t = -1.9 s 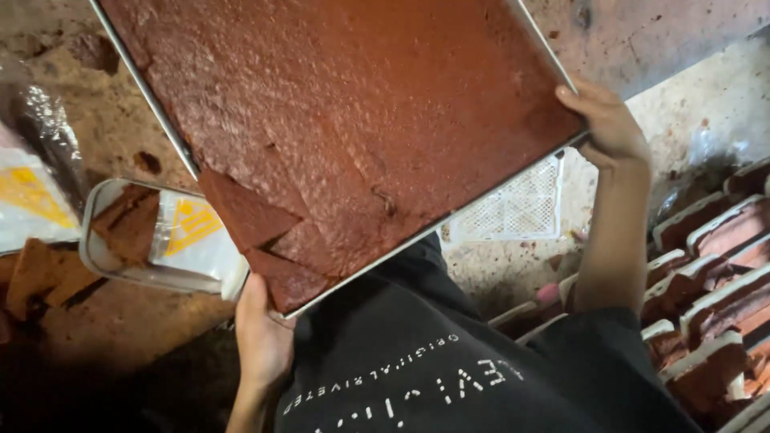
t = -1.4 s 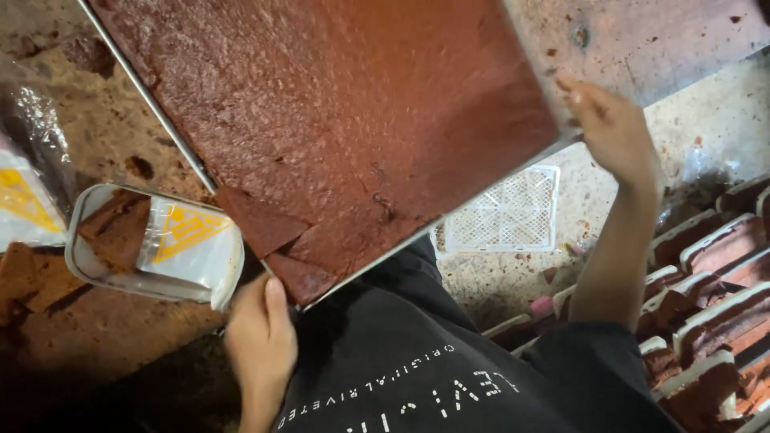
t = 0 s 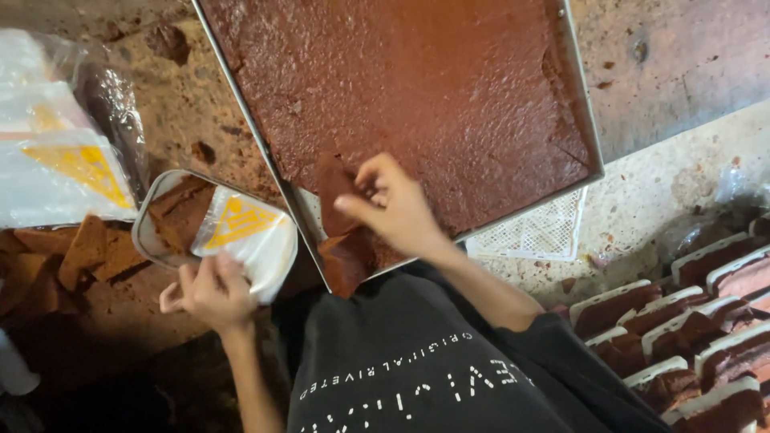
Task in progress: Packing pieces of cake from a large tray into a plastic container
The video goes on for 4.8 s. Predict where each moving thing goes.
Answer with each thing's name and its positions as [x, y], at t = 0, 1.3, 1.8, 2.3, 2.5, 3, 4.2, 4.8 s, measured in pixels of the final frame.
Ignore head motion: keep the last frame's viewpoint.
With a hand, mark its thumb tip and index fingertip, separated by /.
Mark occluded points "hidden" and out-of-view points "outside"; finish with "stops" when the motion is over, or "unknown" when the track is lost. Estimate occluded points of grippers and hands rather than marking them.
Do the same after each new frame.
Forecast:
triangular cake slice: [337, 195] [291, 257] [304, 238] hidden hidden hidden hidden hidden
triangular cake slice: hidden hidden hidden hidden [322, 183] [333, 186] [298, 230] [303, 214]
clear wrapper with yellow print: [244, 235] [232, 230] [315, 239] hidden hidden hidden hidden hidden
clear wrapper with yellow print: hidden hidden hidden [235, 227] [235, 227] [241, 228] [196, 229] [212, 220]
left hand: [229, 255]/[240, 275] [262, 258]/[257, 228] [347, 298]/[357, 279] [283, 251]/[273, 230] [286, 245]/[275, 250] [272, 243]/[258, 268] [272, 235]/[235, 197] [262, 245]/[236, 208]
right hand: [343, 201]/[356, 181] [323, 273]/[322, 229] [331, 248]/[306, 210] [307, 304]/[294, 263] [325, 284]/[327, 259] [359, 219]/[358, 181] [323, 263]/[307, 257] [335, 240]/[320, 233]

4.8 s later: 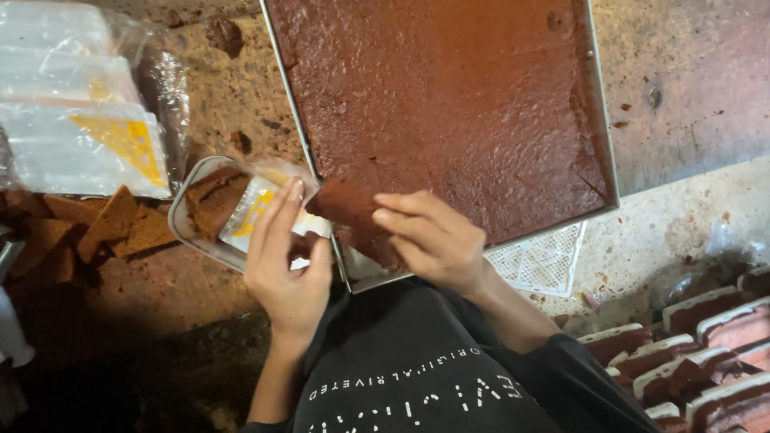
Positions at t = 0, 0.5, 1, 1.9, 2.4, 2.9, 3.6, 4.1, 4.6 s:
triangular cake slice: [349, 207] [359, 205] outside hidden hidden hidden hidden hidden hidden
triangular cake slice: hidden hidden hidden [403, 124] [333, 218] hidden hidden hidden hidden
triangular cake slice: [373, 247] [373, 247] [373, 247] [373, 247] [373, 247] [373, 247] [368, 191] [338, 222] [301, 226]
clear wrapper with yellow print: [274, 198] [362, 209] outside hidden hidden hidden hidden hidden hidden
clear wrapper with yellow print: hidden hidden [282, 205] [257, 224] [346, 234] hidden hidden hidden hidden
clear wrapper with yellow print: hidden hidden hidden hidden hidden [272, 221] [276, 219] [276, 216] [286, 206]
left hand: [311, 230]/[299, 190] [386, 280]/[404, 245] [332, 234]/[311, 249] [279, 255]/[282, 250] [368, 292]/[371, 303] [324, 242]/[316, 238] [293, 251]/[283, 247] [284, 234]/[279, 248] [327, 238]/[323, 217]
right hand: [385, 232]/[375, 222] [375, 218]/[345, 179] outside [415, 131]/[423, 98] [349, 231]/[362, 206] [356, 243]/[343, 202] [383, 208]/[384, 195] [361, 250]/[357, 243] [328, 255]/[328, 240]

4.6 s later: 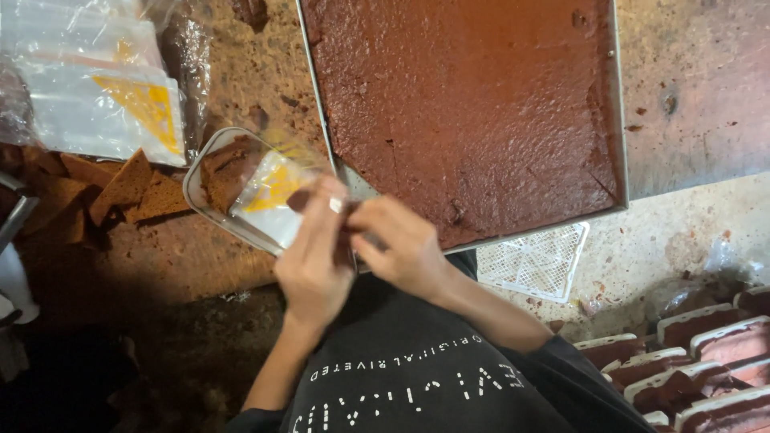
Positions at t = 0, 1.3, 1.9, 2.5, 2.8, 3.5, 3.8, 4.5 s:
triangular cake slice: [371, 172] [345, 227] [410, 84] hidden hidden hidden hidden hidden
triangular cake slice: hidden [355, 124] [350, 116] [346, 107] [398, 103] [373, 201] hidden hidden
clear wrapper with yellow print: hidden [282, 197] [400, 127] hidden hidden hidden hidden hidden
clear wrapper with yellow print: hidden hidden [285, 200] [286, 196] [285, 199] [375, 213] hidden hidden
left hand: [343, 215]/[342, 193] [305, 235]/[315, 196] [352, 245]/[360, 224] [309, 231]/[299, 228] [303, 232]/[314, 214] [392, 264]/[403, 230] [333, 225]/[316, 235] [306, 221]/[296, 228]
right hand: [342, 233]/[344, 217] [373, 254]/[357, 246] [426, 137]/[410, 128] [356, 111]/[346, 85] [415, 101]/[410, 65] [373, 197]/[345, 190] [360, 110]/[350, 68] [351, 112]/[351, 75]

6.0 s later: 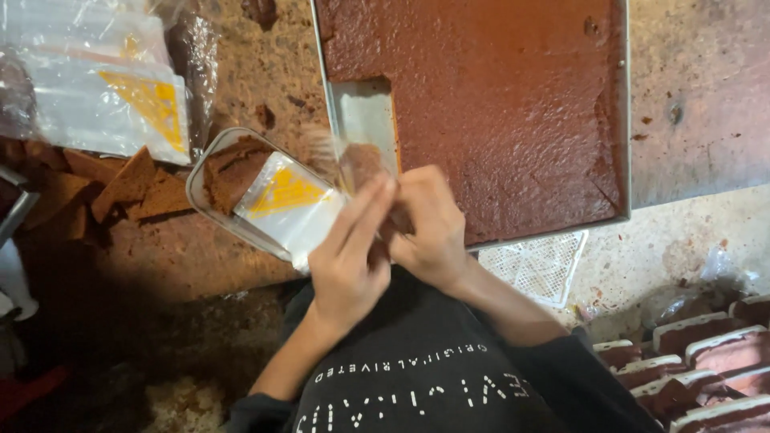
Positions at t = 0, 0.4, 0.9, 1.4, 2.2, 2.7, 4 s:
triangular cake slice: [355, 58] [355, 58] [355, 58] [338, 60] [406, 48] [650, 105] [569, 141]
clear wrapper with yellow print: [291, 204] [291, 204] [291, 204] [287, 198] [306, 202] [330, 199] [394, 139]
left hand: [371, 220]/[395, 187] [328, 233]/[339, 216] [301, 222]/[295, 239] [309, 226]/[304, 235] [312, 233]/[315, 234] [305, 227]/[307, 198] [377, 217]/[380, 160]
right hand: [380, 203]/[384, 197] [441, 57]/outside [353, 88]/[345, 29] [337, 97]/[343, 30] [359, 31]/[343, 8] [480, 126]/[491, 115] [426, 206]/[427, 186]

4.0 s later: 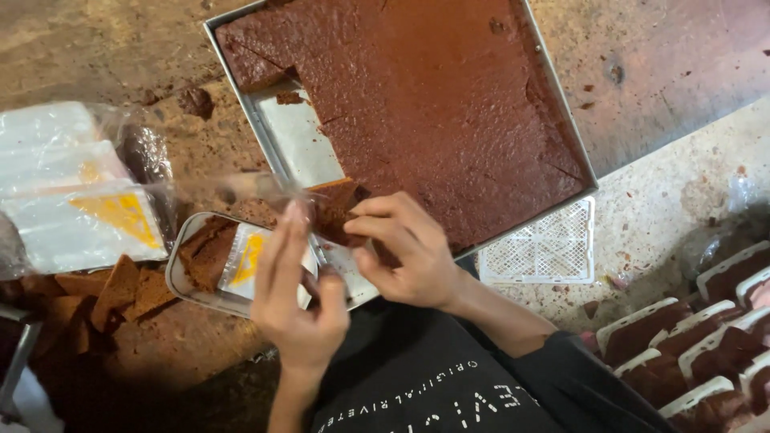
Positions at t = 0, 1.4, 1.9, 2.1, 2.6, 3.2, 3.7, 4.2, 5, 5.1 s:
triangular cake slice: hidden [306, 218] [354, 172] [297, 278] [281, 249] hidden hidden hidden hidden hidden
triangular cake slice: hidden hidden hidden hidden hidden hidden hidden [267, 67] [437, 137] [443, 134]
clear wrapper with yellow print: hidden [269, 261] [267, 259] [259, 256] [219, 215] hidden hidden hidden hidden hidden
left hand: [318, 266]/[297, 218] [313, 273]/[282, 313] [287, 280]/[290, 271] [286, 298]/[275, 254] [284, 258]/[242, 210] [296, 273]/[283, 247] [307, 280]/[301, 281] [293, 292]/[285, 284] [283, 267]/[279, 264] [284, 268]/[277, 250]
right hand: [355, 245]/[351, 227] [339, 216]/[309, 193] [368, 176]/[370, 149] [321, 299]/[302, 270] [330, 274]/[301, 262] [307, 37]/outside [256, 89]/[230, 12] [261, 113]/[253, 36] [443, 134]/[459, 103] [442, 154]/[465, 116]

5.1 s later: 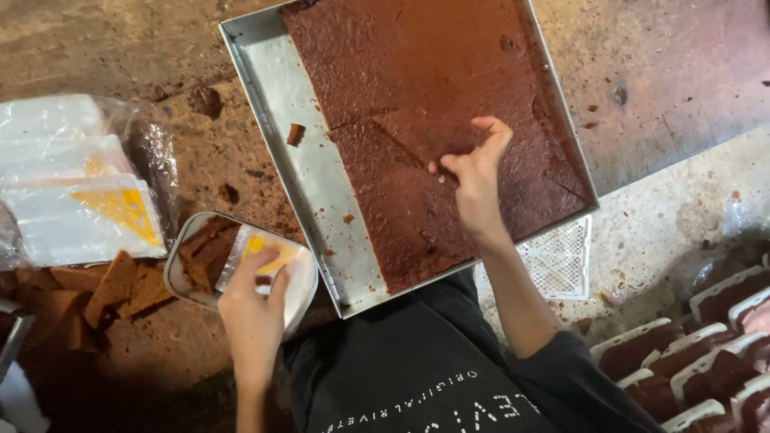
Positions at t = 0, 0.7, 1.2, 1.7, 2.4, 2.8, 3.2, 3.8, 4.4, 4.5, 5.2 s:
triangular cake slice: [451, 144] [401, 181] [395, 188] [402, 187] [343, 279] [350, 267] [336, 243] hidden hidden hidden hidden
triangular cake slice: [404, 130] [404, 130] [404, 130] [404, 130] [404, 130] [404, 130] [404, 130] [404, 130] [422, 168] [412, 174] [295, 245]
clear wrapper with yellow print: [267, 259] [267, 259] [267, 259] [267, 259] [265, 259] [263, 256] [329, 232] hidden hidden hidden hidden
clear wrapper with yellow print: hidden hidden hidden hidden hidden hidden [262, 267] [262, 267] [260, 266] [258, 268] [295, 246]
left hand: [284, 270]/[278, 252] [292, 289]/[298, 272] [284, 281]/[274, 311] [259, 287]/[260, 311] [298, 290]/[294, 257] [293, 257]/[291, 240] [344, 287]/[347, 258] [312, 282]/[297, 303] [284, 290]/[290, 279] [282, 297]/[288, 266] [320, 270]/[322, 246]
right hand: [449, 164]/[474, 128] [424, 193]/[437, 164] [403, 206]/[416, 179] [419, 204]/[432, 179] [358, 298]/[351, 274] [379, 285]/[380, 270] [373, 273]/[363, 254] [369, 145]/[388, 86] [414, 169]/[433, 149] [419, 186]/[443, 168] [341, 278]/[333, 260]

